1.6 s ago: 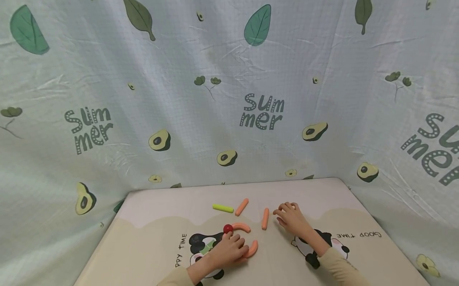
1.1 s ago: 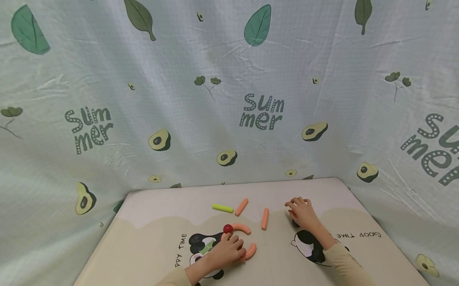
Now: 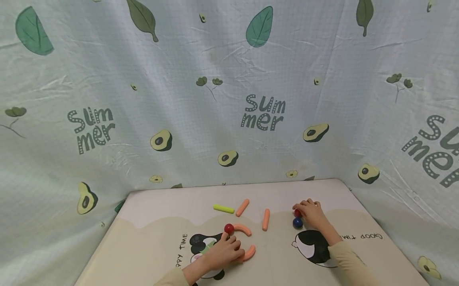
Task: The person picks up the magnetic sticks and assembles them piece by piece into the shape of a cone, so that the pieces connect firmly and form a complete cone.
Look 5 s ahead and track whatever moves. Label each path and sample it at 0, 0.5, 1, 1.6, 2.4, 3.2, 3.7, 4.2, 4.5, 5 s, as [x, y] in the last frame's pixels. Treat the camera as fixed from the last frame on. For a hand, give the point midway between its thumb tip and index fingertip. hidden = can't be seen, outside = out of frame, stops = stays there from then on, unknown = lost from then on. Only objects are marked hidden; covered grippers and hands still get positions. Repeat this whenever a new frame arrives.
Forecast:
red magnetic ball: [298, 213] [299, 211] [299, 210] [297, 209] [284, 215] [270, 226] [264, 232] [258, 237] [257, 239] [255, 242]
right hand: [294, 210] [294, 210] [294, 209] [292, 209] [278, 215] [265, 225] [259, 233] [254, 238] [251, 240] [250, 244]

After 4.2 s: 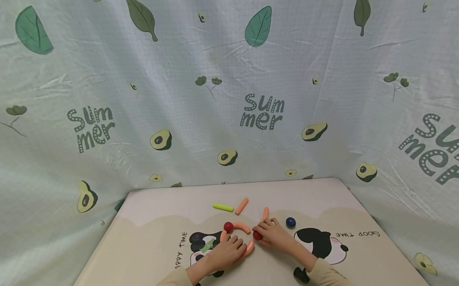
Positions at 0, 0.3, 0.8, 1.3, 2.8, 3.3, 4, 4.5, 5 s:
red magnetic ball: [257, 234] [256, 236] [254, 240] [253, 245] [250, 247] [250, 248] [248, 245] stops
red magnetic ball: [228, 226] [228, 226] [228, 226] [230, 224] [231, 222] [235, 220] [240, 220] stops
curved orange magnetic stick: [250, 249] [251, 249] [251, 251] [246, 254] [243, 255] [243, 255] [240, 251] stops
curved orange magnetic stick: [223, 236] [223, 236] [223, 236] [222, 234] [221, 231] [225, 227] [228, 225] stops
right hand: [253, 236] [250, 238] [249, 242] [252, 240] [244, 230] [245, 230] [248, 231] stops

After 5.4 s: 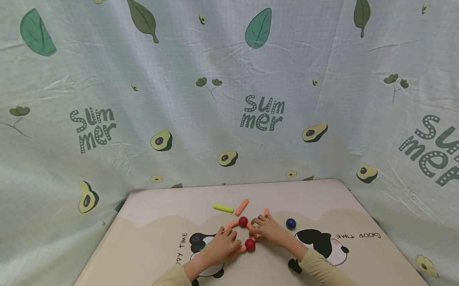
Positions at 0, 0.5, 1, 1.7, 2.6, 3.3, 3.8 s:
straight orange magnetic stick: [266, 213] [266, 213] [266, 213] [265, 219] stops
right hand: [250, 237] [251, 240] [255, 241] [260, 223] [262, 219] stops

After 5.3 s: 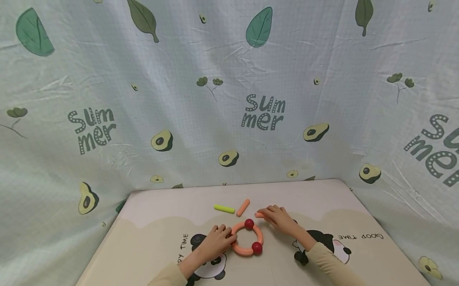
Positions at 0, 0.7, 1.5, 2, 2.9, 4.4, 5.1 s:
straight orange magnetic stick: [263, 215] [261, 211] [255, 210] stops
left hand: [231, 243] [234, 241] [236, 241] [236, 241] [237, 238] [227, 211] [225, 213]
right hand: [258, 216] [255, 210] [250, 208] stops

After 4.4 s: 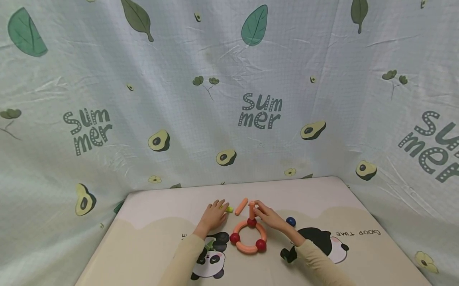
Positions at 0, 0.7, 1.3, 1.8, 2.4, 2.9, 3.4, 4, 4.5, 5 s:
lime green magnetic stick: [225, 209] [225, 209] [225, 213] [225, 215] [226, 215] [228, 213] [229, 214] [230, 220] [234, 224] [235, 226]
left hand: [225, 209] [224, 212] [222, 214] [221, 215] [222, 215] [228, 212] [229, 211] [228, 216] [233, 220] [234, 221]

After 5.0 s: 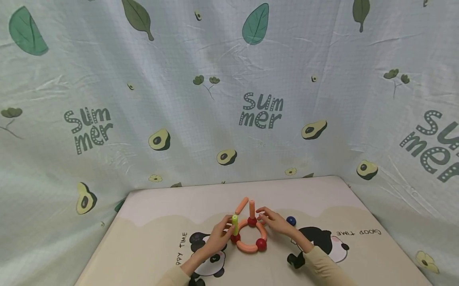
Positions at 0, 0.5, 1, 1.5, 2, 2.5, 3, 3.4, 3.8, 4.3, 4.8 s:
red magnetic ball: [261, 243] [261, 243] [261, 243] [261, 243] [257, 236] [255, 230] stops
red magnetic ball: [252, 222] [252, 222] [252, 222] [251, 221] [239, 221] [232, 224] stops
red magnetic ball: [235, 238] [235, 238] [236, 238] [236, 239] [232, 244] [236, 248] stops
curved orange magnetic stick: [263, 230] [263, 230] [263, 230] [261, 229] [252, 225] [244, 222] stops
curved orange magnetic stick: [242, 224] [242, 224] [242, 224] [241, 225] [233, 227] [228, 235] stops
straight orange magnetic stick: [252, 208] [252, 208] [252, 208] [250, 209] [238, 209] [229, 212] stops
lime green magnetic stick: [235, 225] [234, 224] [235, 224] [234, 225] [231, 230] [234, 236] stops
left hand: [235, 220] [234, 225] [232, 231] [232, 233] [227, 238] [229, 243] [231, 242] stops
right hand: [254, 214] [257, 216] [263, 220] [263, 220] [256, 214] [250, 209] [248, 209] [245, 203] [239, 205] [240, 207] [245, 209]

